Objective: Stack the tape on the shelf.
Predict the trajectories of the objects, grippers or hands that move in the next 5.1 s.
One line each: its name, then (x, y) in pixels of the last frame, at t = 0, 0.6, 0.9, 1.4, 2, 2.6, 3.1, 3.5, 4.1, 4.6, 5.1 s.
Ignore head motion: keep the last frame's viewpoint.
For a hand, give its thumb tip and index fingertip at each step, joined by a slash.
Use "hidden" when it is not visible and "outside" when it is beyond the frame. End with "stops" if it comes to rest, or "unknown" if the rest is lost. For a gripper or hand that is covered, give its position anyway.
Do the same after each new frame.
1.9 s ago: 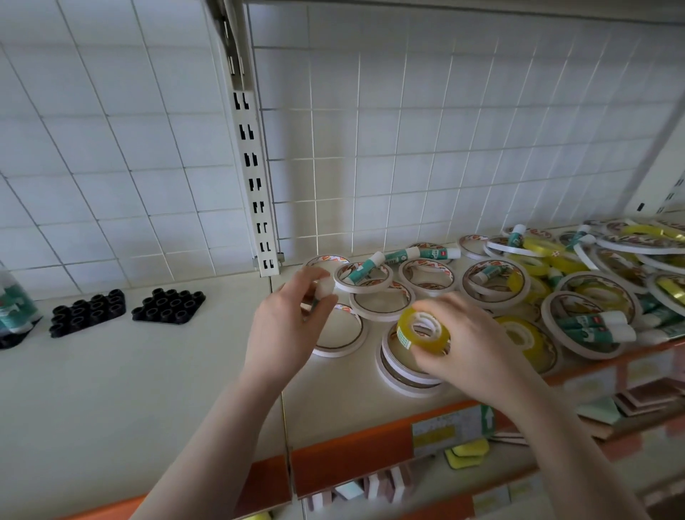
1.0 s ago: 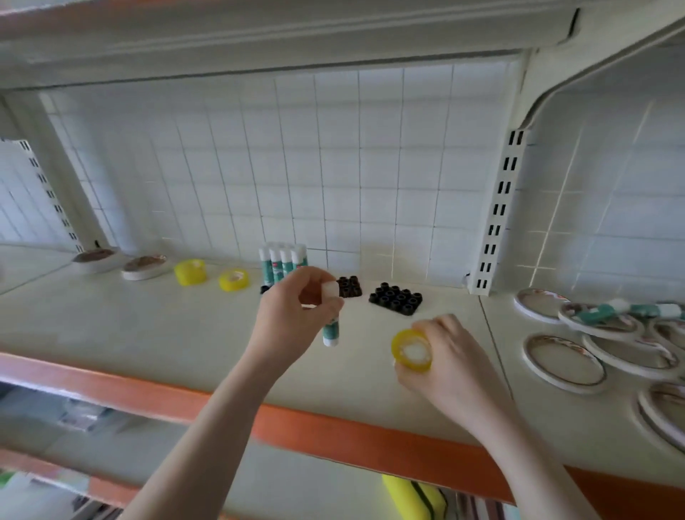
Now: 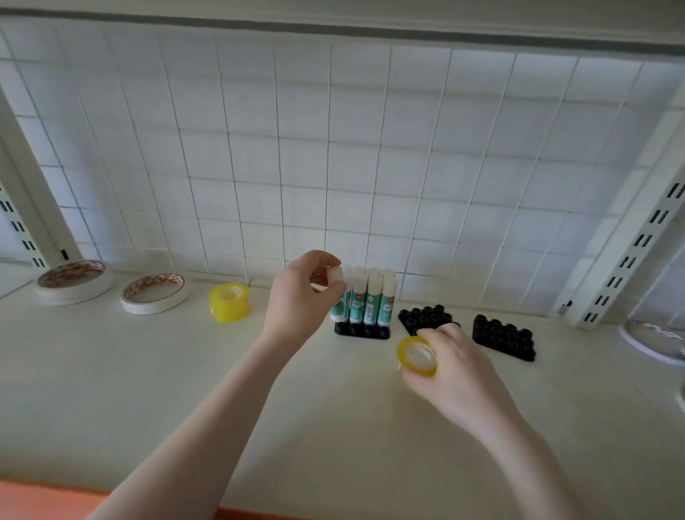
green and white glue stick: (337, 295) (343, 306) (344, 307) stops
yellow tape roll: (417, 357) (418, 370) (417, 373) (418, 371) (375, 336) (292, 301) (300, 304) (299, 306) (301, 306) (301, 305) (293, 308)
left hand: (339, 284)/(340, 267) (345, 298)/(343, 280) (346, 301)/(345, 284) (347, 297)/(343, 281) (263, 310)/(258, 293) (191, 322)/(191, 308) (194, 327)/(197, 312) (195, 329)/(199, 312) stops
right hand: (399, 361)/(412, 335) (396, 374)/(406, 346) (397, 376)/(405, 342) (401, 374)/(409, 347) (359, 342)/(371, 332) (271, 307)/(289, 296) (274, 312)/(291, 291) (273, 318)/(294, 298) (273, 312)/(306, 281) (269, 314)/(306, 279) (274, 301)/(306, 277)

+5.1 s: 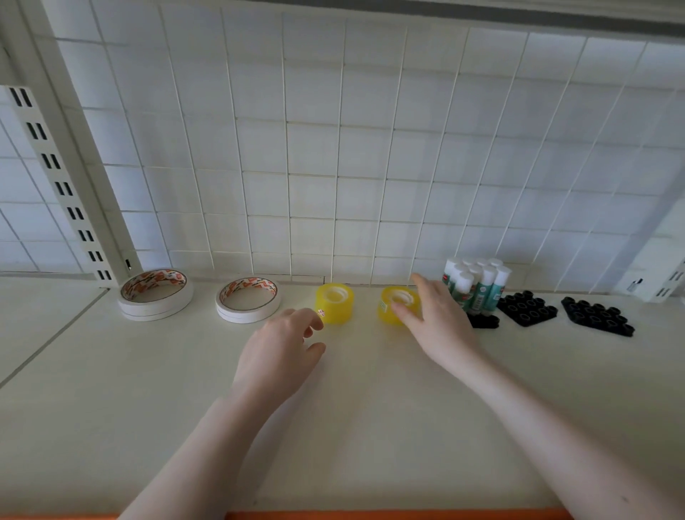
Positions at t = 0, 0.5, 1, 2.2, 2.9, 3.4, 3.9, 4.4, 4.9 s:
left hand: (321, 338)/(323, 321) (397, 360)/(386, 334) outside outside outside outside outside outside outside
right hand: (392, 299)/(412, 272) (532, 372)/(532, 351) outside outside outside outside outside outside outside

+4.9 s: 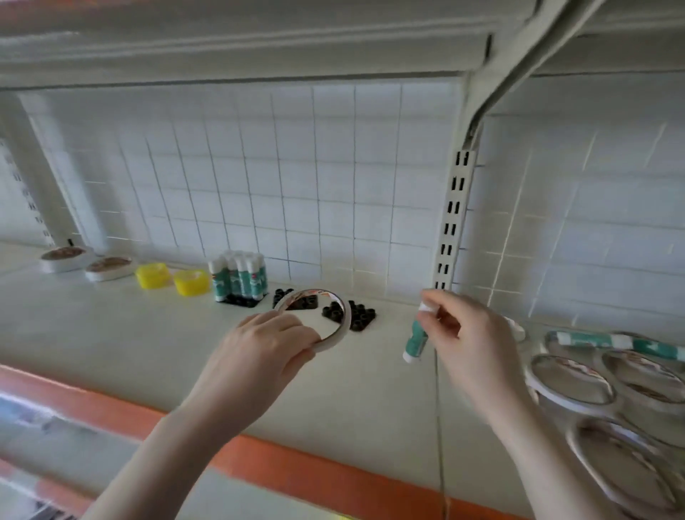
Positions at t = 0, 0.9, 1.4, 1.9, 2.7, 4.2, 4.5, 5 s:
green and white glue stick: (420, 332) (231, 269) (225, 278) stops
thin white tape roll: (312, 319) (140, 276) (160, 278) (169, 281) (101, 266) (66, 252) stops
left hand: (312, 353)/(313, 352) (126, 293)/(135, 300) (147, 291)/(151, 296) (153, 297)/(156, 299) (86, 282)/(89, 284) (52, 256)/(56, 258) stops
right hand: (424, 317)/(422, 305) (233, 253)/(234, 244) (227, 264)/(227, 259) (228, 262)/(229, 266) (156, 290)/(167, 286) (74, 287)/(85, 301) stops

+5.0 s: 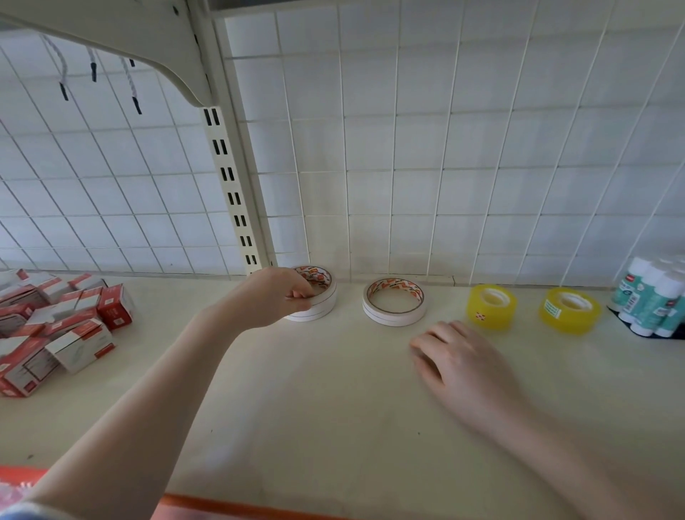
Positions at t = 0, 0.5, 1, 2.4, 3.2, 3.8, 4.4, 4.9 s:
left hand: (309, 299)/(312, 300) (311, 301)/(321, 299) (315, 300)/(311, 302) outside outside outside outside outside
right hand: (421, 348)/(423, 361) (422, 349)/(425, 362) (423, 349)/(425, 364) outside outside outside outside outside

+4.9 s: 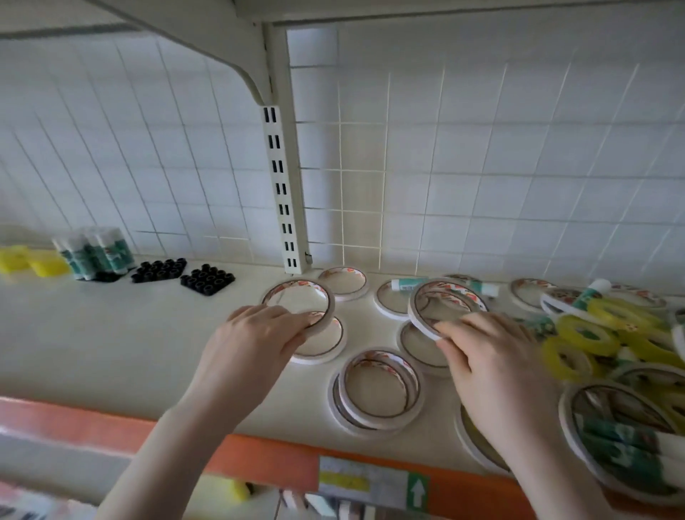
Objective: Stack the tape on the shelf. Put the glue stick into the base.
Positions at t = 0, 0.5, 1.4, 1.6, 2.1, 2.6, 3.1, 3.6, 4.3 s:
thin white tape roll: (298, 307) (17, 324) outside outside outside outside outside outside outside
thin white tape roll: (447, 309) (193, 316) outside outside outside outside outside outside outside
left hand: (303, 334)/(306, 333) (3, 349)/(19, 359) outside outside outside outside outside outside outside
right hand: (445, 345)/(444, 335) (190, 353)/(179, 347) outside outside outside outside outside outside outside

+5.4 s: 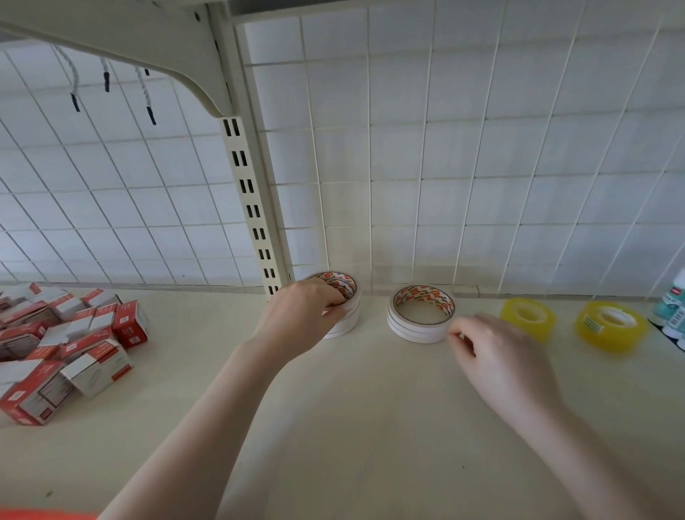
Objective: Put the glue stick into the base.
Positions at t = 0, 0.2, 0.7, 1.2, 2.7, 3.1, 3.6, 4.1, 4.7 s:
left hand: (345, 299)/(328, 311) (343, 303)/(332, 311) (342, 306)/(326, 316) (340, 307)/(331, 316) (379, 371)/(369, 337) (503, 437)/(485, 384) outside outside outside
right hand: (463, 352)/(465, 351) (451, 330)/(451, 320) (428, 331)/(436, 336) (412, 322)/(417, 324) (543, 385)/(547, 378) outside outside unknown

